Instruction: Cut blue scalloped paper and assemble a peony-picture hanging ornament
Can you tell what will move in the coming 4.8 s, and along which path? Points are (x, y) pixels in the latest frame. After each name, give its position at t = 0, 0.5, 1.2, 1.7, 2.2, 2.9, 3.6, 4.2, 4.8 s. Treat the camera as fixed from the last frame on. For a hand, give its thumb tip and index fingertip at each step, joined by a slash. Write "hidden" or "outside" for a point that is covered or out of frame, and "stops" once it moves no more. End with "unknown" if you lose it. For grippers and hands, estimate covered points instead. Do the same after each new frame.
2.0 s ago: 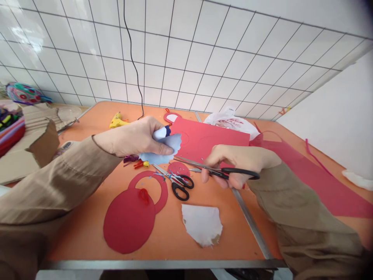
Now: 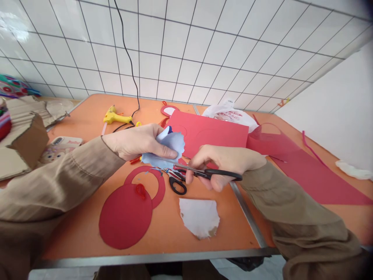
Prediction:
light blue scalloped paper: (167, 149) (167, 150) (167, 150) (167, 150) (167, 150) (167, 151) (164, 143) (165, 125) (172, 137)
large black-handled scissors: (198, 170) (198, 170) (197, 171) (197, 171) (197, 171) (197, 171) (204, 173) (209, 120) (209, 122)
left hand: (180, 159)/(172, 159) (181, 159)/(171, 159) (182, 161)/(172, 161) (180, 161)/(174, 162) (180, 161)/(175, 161) (181, 160)/(176, 163) (183, 151)/(170, 151) (186, 126)/(174, 130) (193, 138)/(185, 139)
right hand: (209, 200)/(195, 186) (208, 198)/(191, 185) (212, 202)/(191, 187) (212, 202)/(190, 187) (212, 202)/(190, 187) (212, 201)/(190, 187) (234, 211)/(202, 187) (186, 139)/(185, 115) (188, 142)/(187, 109)

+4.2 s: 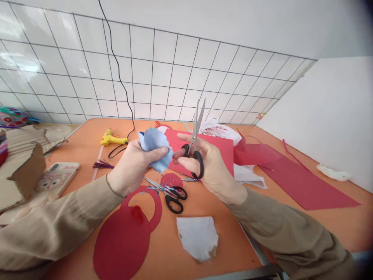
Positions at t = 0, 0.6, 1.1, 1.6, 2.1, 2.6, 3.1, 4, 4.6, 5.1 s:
light blue scalloped paper: (157, 149) (164, 158) (165, 159) (162, 157) (153, 149) (153, 150) (153, 152) (154, 152) (165, 159) (167, 159)
large black-handled scissors: (194, 142) (194, 144) (193, 144) (195, 140) (178, 165) (173, 166) (172, 166) (173, 166) (196, 141) (199, 137)
left hand: (175, 148)/(165, 152) (181, 158)/(175, 159) (182, 160)/(174, 162) (181, 156)/(172, 158) (173, 144)/(162, 153) (173, 144)/(164, 152) (171, 144)/(163, 155) (170, 144)/(163, 155) (183, 158)/(174, 161) (179, 154)/(175, 156)
right hand: (176, 159)/(175, 138) (178, 162)/(175, 132) (178, 161)/(174, 139) (179, 156)/(176, 141) (166, 182)/(166, 169) (165, 182)/(167, 176) (162, 182)/(165, 176) (159, 180)/(165, 177) (176, 160)/(181, 147) (182, 155)/(182, 144)

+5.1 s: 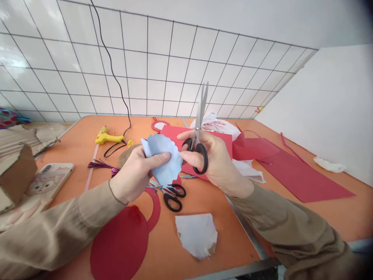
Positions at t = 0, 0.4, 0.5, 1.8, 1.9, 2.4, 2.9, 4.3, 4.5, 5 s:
light blue scalloped paper: (163, 158) (163, 157) (162, 156) (164, 158) (164, 158) (166, 163) (166, 163) (162, 156) (162, 156) (154, 147)
large black-handled scissors: (197, 134) (199, 131) (198, 129) (190, 135) (191, 135) (190, 134) (193, 130) (185, 139) (190, 134) (184, 141)
left hand: (175, 153)/(172, 154) (173, 151)/(170, 154) (173, 151)/(169, 154) (172, 149)/(168, 154) (171, 149)/(167, 153) (176, 155)/(171, 160) (174, 154)/(170, 157) (172, 152)/(171, 150) (174, 155)/(170, 153) (165, 143)/(161, 146)
right hand: (179, 153)/(179, 141) (182, 147)/(182, 138) (182, 146)/(181, 138) (176, 155)/(175, 141) (177, 155)/(175, 141) (176, 155)/(176, 142) (183, 142)/(179, 139) (171, 163)/(173, 147) (177, 151)/(176, 142) (192, 153)/(173, 155)

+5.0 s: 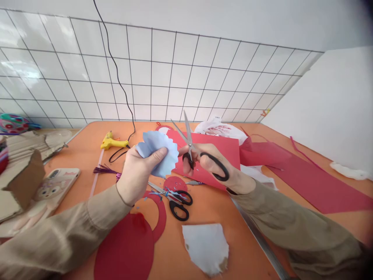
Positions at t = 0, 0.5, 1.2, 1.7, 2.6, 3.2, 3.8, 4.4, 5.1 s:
light blue scalloped paper: (160, 152) (157, 148) (158, 151) (159, 152) (158, 152) (161, 156) (164, 157) stops
large black-handled scissors: (191, 146) (186, 157) (184, 159) (184, 159) (184, 159) (185, 157) (186, 155) (186, 155) (199, 135)
left hand: (171, 148)/(167, 151) (167, 144)/(160, 148) (169, 147)/(163, 149) (171, 148)/(164, 149) (171, 147)/(163, 154) (172, 152)/(171, 156) (174, 155)/(174, 152) (177, 158)/(174, 160) (177, 159)/(177, 158)
right hand: (200, 158)/(179, 160) (187, 178)/(180, 171) (184, 181)/(183, 176) unknown

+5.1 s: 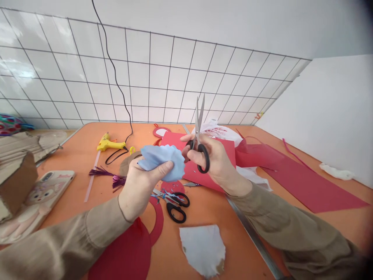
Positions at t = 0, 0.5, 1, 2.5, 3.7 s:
light blue scalloped paper: (164, 161) (166, 161) (167, 161) (172, 163) (171, 173)
large black-handled scissors: (196, 137) (195, 142) (196, 141) (195, 144) (190, 146)
right hand: (184, 153)/(183, 144) (184, 166)/(180, 150) (181, 161)/(179, 146) (188, 166)/(177, 146) (182, 168)/(177, 150)

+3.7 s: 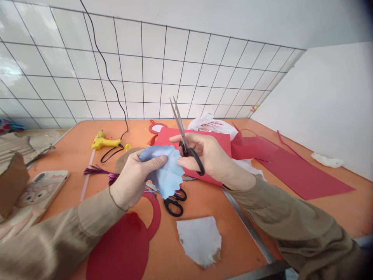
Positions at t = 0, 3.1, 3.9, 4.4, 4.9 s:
large black-handled scissors: (185, 141) (195, 162) (194, 160) (194, 160) (186, 143)
left hand: (172, 157)/(168, 162) (170, 157)/(169, 161) (174, 159)/(171, 166) (180, 163)/(175, 165) (174, 157)/(176, 159)
right hand: (177, 163)/(172, 145) (191, 186)/(196, 178) (196, 186)/(186, 175) (198, 185)/(191, 178) (180, 167)/(178, 153)

